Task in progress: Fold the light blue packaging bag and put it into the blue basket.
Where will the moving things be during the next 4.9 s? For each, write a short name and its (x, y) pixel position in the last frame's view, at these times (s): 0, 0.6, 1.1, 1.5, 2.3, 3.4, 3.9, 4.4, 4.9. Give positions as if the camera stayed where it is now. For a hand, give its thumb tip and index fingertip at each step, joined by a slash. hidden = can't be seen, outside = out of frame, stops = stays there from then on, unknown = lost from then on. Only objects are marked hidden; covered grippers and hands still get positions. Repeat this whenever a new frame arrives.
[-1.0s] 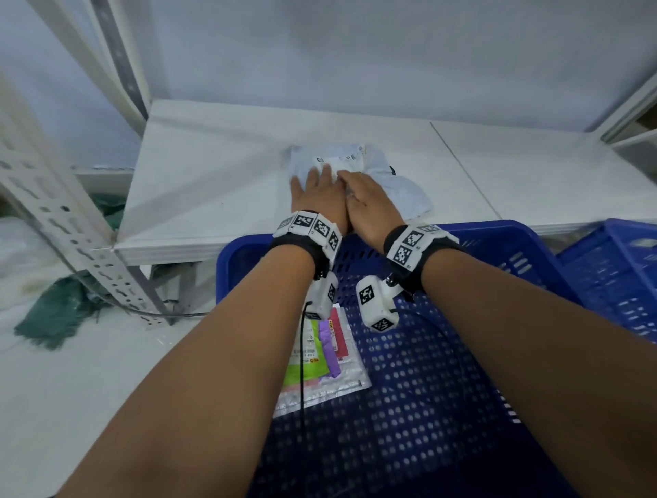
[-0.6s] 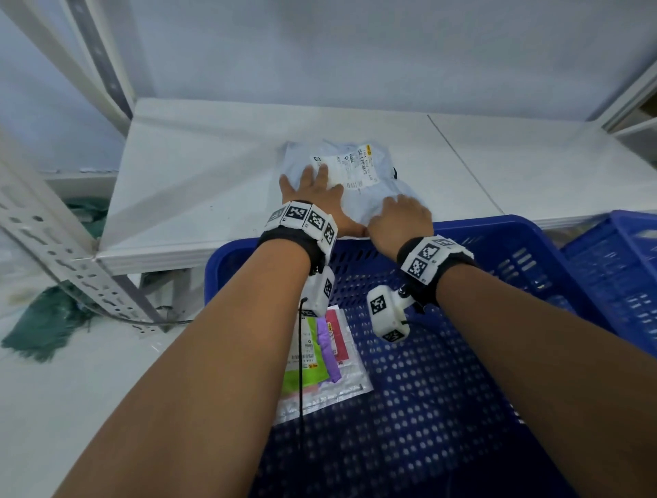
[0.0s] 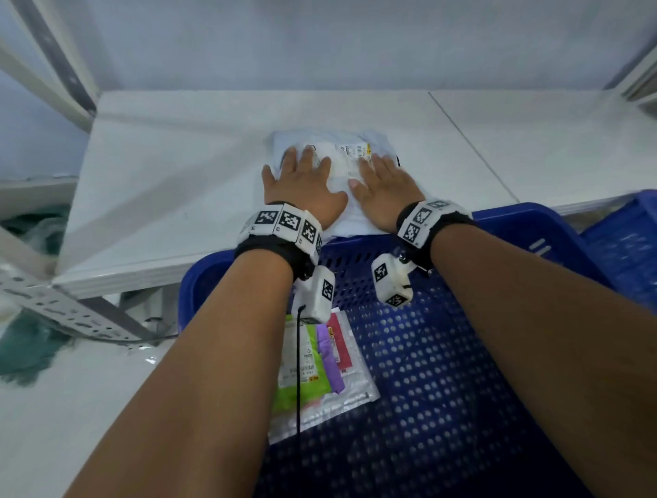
light blue packaging bag: (336, 181) (340, 180) (342, 184) (347, 181) (350, 182) (349, 184) (341, 182) (348, 178) (348, 178)
left hand: (340, 187)/(325, 155) (348, 199)/(326, 143) (353, 202)/(332, 153) (340, 188)/(331, 152) (342, 195)/(327, 152) (339, 197)/(328, 151) (348, 198)/(331, 149) (347, 189)/(326, 150) (332, 177)/(286, 169)
right hand: (352, 182)/(359, 160) (319, 146)/(317, 142) (369, 158)/(376, 139) (370, 182)/(377, 160) (361, 192)/(364, 170) (387, 153)/(393, 143) (365, 155)/(374, 140) (349, 187)/(354, 165) (407, 173)/(418, 189)

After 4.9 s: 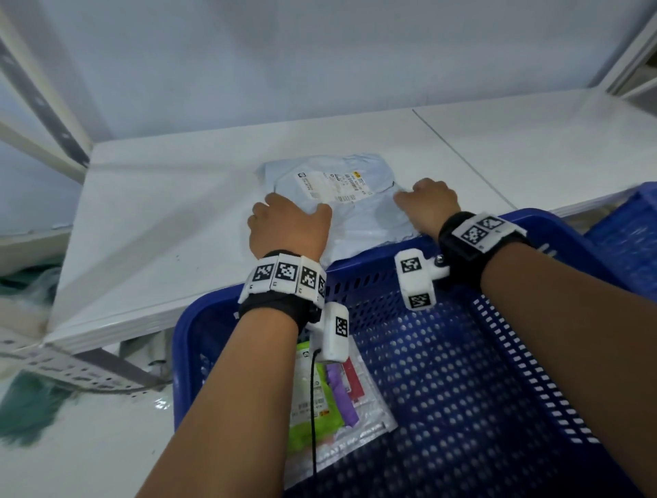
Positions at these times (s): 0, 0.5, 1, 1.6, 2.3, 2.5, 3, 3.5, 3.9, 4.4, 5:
light blue packaging bag: (339, 202) (358, 192) (383, 283) (365, 390) (399, 378) (399, 374) (413, 367) (415, 363) (407, 364) (391, 366) (388, 358)
left hand: (322, 204)/(276, 200) (337, 202)/(311, 222) (352, 294)/(292, 287) (342, 400)/(313, 396) (388, 389)/(330, 370) (393, 389)/(338, 369) (408, 380)/(360, 374) (408, 373)/(375, 375) (417, 366)/(415, 379) (386, 377)/(387, 374) (405, 397)/(376, 365)
right hand: (398, 192)/(411, 206) (417, 191)/(426, 203) (457, 269)/(457, 262) (417, 384)/(430, 388) (444, 372)/(448, 369) (442, 365)/(445, 363) (457, 356)/(466, 350) (459, 363)/(451, 351) (416, 331)/(400, 351) (390, 359)/(377, 362) (381, 362)/(382, 351)

